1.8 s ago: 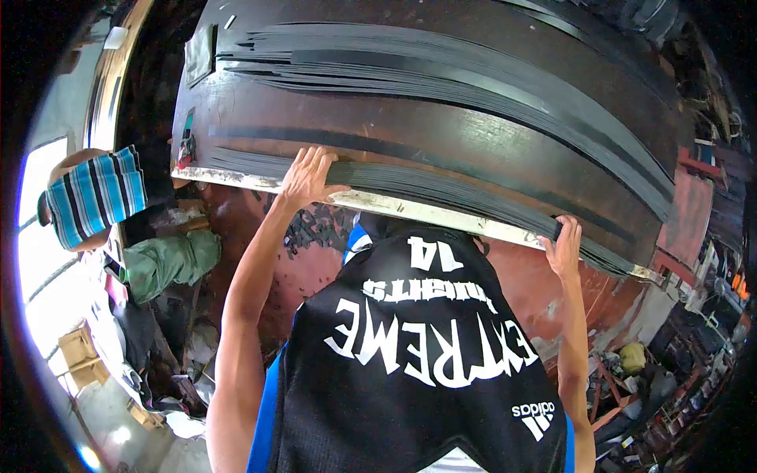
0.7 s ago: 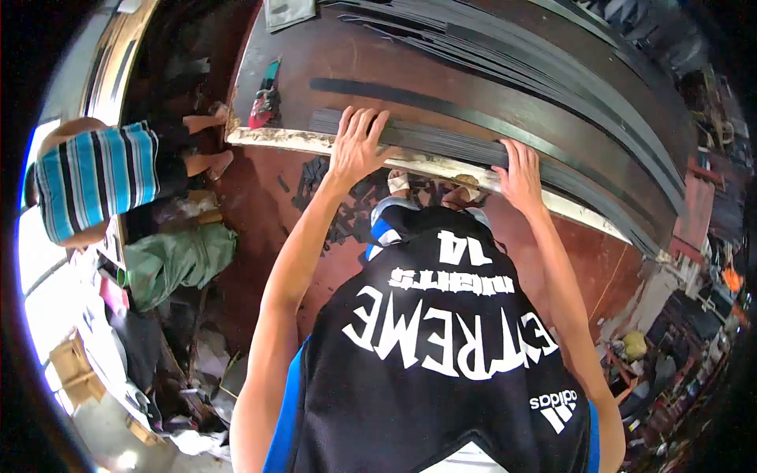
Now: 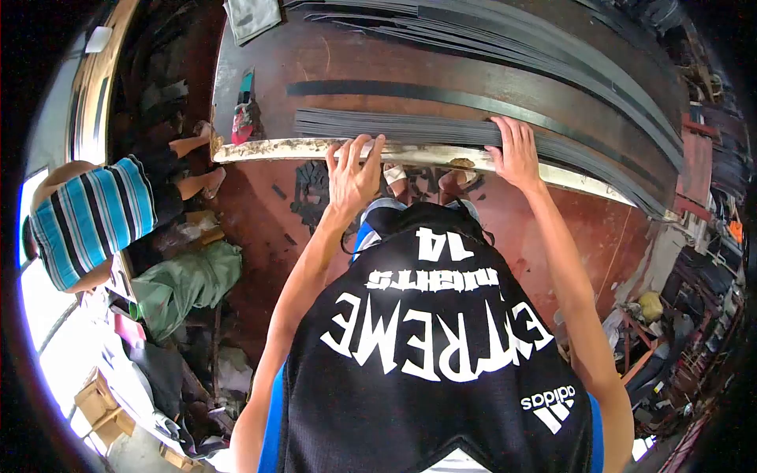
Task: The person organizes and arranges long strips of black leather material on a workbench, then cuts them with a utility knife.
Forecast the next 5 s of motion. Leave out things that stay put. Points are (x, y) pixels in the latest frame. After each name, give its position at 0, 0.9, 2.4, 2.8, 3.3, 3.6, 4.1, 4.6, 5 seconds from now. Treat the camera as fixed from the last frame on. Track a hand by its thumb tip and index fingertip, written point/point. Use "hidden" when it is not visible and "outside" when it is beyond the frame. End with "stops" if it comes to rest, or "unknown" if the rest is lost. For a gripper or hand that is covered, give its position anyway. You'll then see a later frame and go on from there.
bundle of black leather strips: (466, 131) (467, 132) (465, 133) (466, 132) (467, 132) (466, 132) (467, 133) (474, 134) (493, 136)
left hand: (374, 159)/(383, 137) (378, 155)/(384, 132) (381, 152)/(381, 133) (380, 150)/(382, 124) (379, 150)/(381, 127) (378, 150)/(383, 124) (377, 149)/(385, 122) (399, 150)/(384, 123) (395, 143)/(398, 111)

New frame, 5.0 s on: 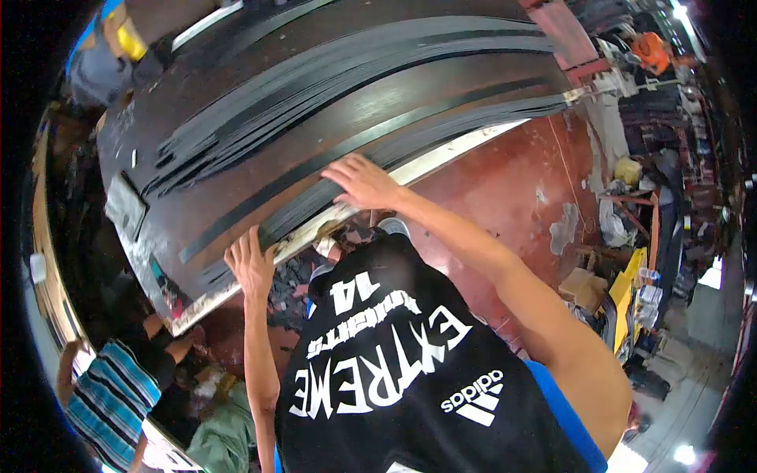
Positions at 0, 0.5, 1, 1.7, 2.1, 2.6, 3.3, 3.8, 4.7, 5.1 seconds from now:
bundle of black leather strips: (337, 183) (380, 168) (397, 174) (362, 34) (341, 46) (340, 35) (343, 18) stops
black leather strip marked XL: (329, 155) (329, 155) (329, 155) (329, 155) (329, 155) (329, 155) (329, 155) (329, 155) (371, 167) (370, 154)
left hand: (271, 247)/(253, 226) (274, 248)/(249, 230) (269, 256)/(248, 234) (201, 114)/(182, 98) (230, 83)/(214, 74) (229, 68)/(216, 53) (218, 71)/(206, 66) (295, 119)/(292, 113) (258, 221)/(244, 210) (254, 206)/(243, 204)
right hand: (338, 201)/(325, 172) (500, 124)/(501, 101) (522, 121)/(518, 101) (495, 1)/outside (474, 9)/outside outside (481, 4)/outside (464, 43)/(462, 32) (503, 96)/(502, 85) (512, 78)/(511, 73)

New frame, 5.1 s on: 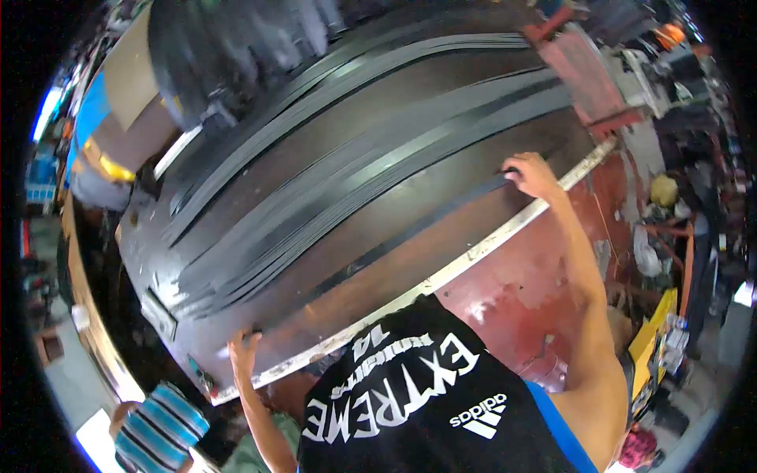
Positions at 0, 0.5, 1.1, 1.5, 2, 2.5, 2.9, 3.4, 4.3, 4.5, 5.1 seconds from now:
black leather strip marked XL: (364, 260) (348, 233) (349, 171) (352, 167) (354, 166) (345, 195) (330, 194) (322, 213) stops
left hand: (258, 337)/(249, 333) (224, 324)/(218, 323) (220, 263)/(216, 261) (224, 255)/(220, 253) (227, 251)/(222, 248) (232, 262)/(225, 256) (207, 315)/(204, 313) (175, 272)/(175, 265) (184, 256)/(189, 251) stops
right hand: (510, 176)/(509, 169) (522, 117)/(530, 113) (490, 88)/(498, 85) (495, 85)/(502, 82) (498, 83)/(506, 80) (473, 93)/(472, 86) (312, 197)/(308, 189) (227, 253)/(219, 245) (234, 250)/(224, 242) (233, 251)/(222, 243) (227, 258)/(222, 246)

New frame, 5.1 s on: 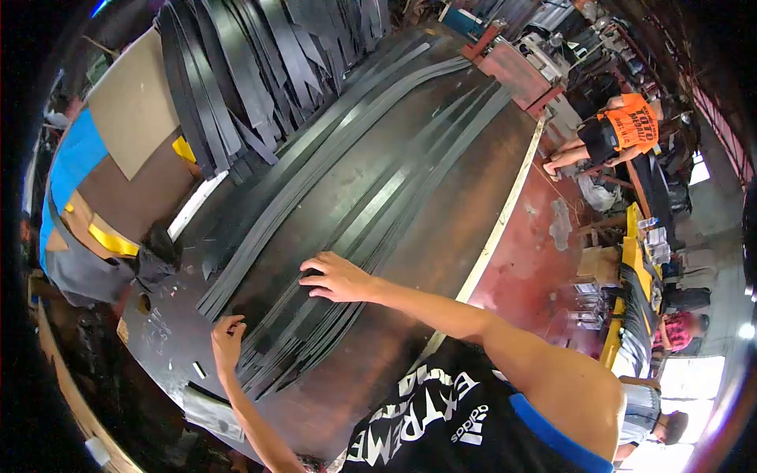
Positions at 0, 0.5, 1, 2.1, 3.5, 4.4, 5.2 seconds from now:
bundle of black leather strips: (358, 216) (358, 216) (356, 222) (357, 220) (348, 221) (335, 221) (323, 226)
left hand: (242, 326)/(240, 317) (243, 322)/(240, 313) (229, 357)/(226, 348) (246, 348)/(238, 334) (246, 346)/(237, 329) (247, 347)/(236, 331) (284, 303)/(270, 289)
right hand: (312, 296)/(303, 284) (315, 295)/(305, 282) (315, 295)/(301, 286) (314, 298)/(303, 288) (305, 281)/(292, 269) (305, 273)/(288, 262) (342, 227)/(325, 216)

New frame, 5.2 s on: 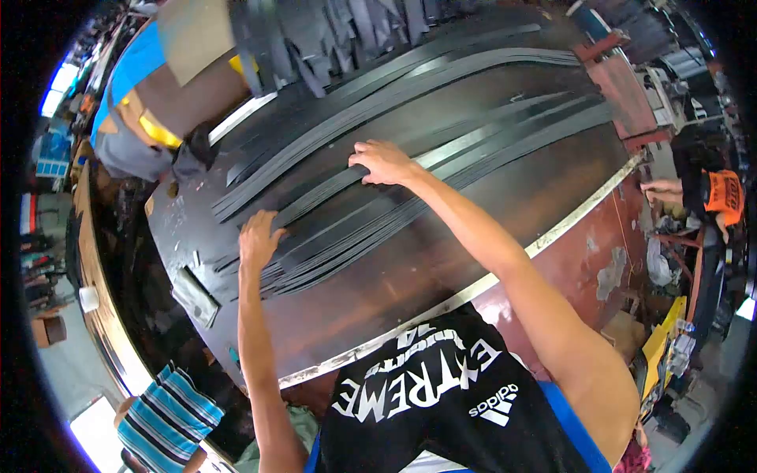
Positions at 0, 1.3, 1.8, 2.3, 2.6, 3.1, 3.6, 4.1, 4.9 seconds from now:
bundle of black leather strips: (369, 169) (403, 135) (454, 138) (453, 167) (448, 281) (440, 287) (431, 285) (441, 278) (444, 282)
left hand: (282, 230)/(274, 214) (242, 232)/(227, 221) (229, 306)/(213, 289) (253, 368)/(242, 350) (265, 409)/(261, 394) (292, 394)/(283, 388) (309, 373)/(303, 359) (326, 364)/(319, 352) (324, 363)/(313, 351)
right hand: (365, 180)/(352, 163) (537, 92)/(537, 76) (602, 83)/(604, 64) (621, 138)/(615, 116) (575, 228)/(565, 211) (559, 213)/(550, 198) (566, 205)/(557, 194) (580, 201)/(570, 191) (579, 205)/(572, 192)

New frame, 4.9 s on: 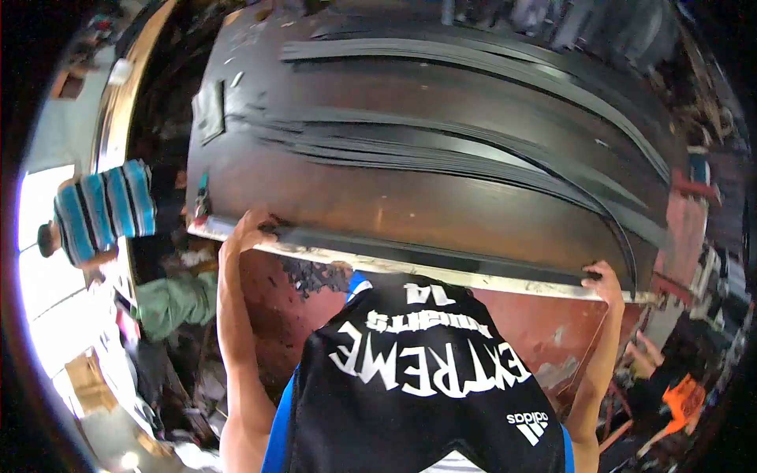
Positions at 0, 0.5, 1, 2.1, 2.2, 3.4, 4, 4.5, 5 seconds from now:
single black leather strip: (479, 138) (479, 138) (480, 156) (485, 155) (487, 154) (458, 148) (448, 128) (446, 254) (445, 249)
left hand: (272, 240)/(271, 223) (295, 174)/(299, 156) (344, 120)/(343, 115) (324, 145)/(326, 136) (323, 145)/(325, 135) (299, 95)/(302, 93) (252, 93)/(253, 97) (207, 226)/(208, 223) (221, 232)/(219, 230)
right hand: (585, 286)/(587, 270) (616, 265)/(621, 261) (633, 251)/(634, 242) (638, 214)/(638, 213) (637, 213)/(638, 213) (542, 133)/(548, 140) (629, 172)/(628, 156) (639, 277)/(639, 266) (614, 287)/(614, 277)

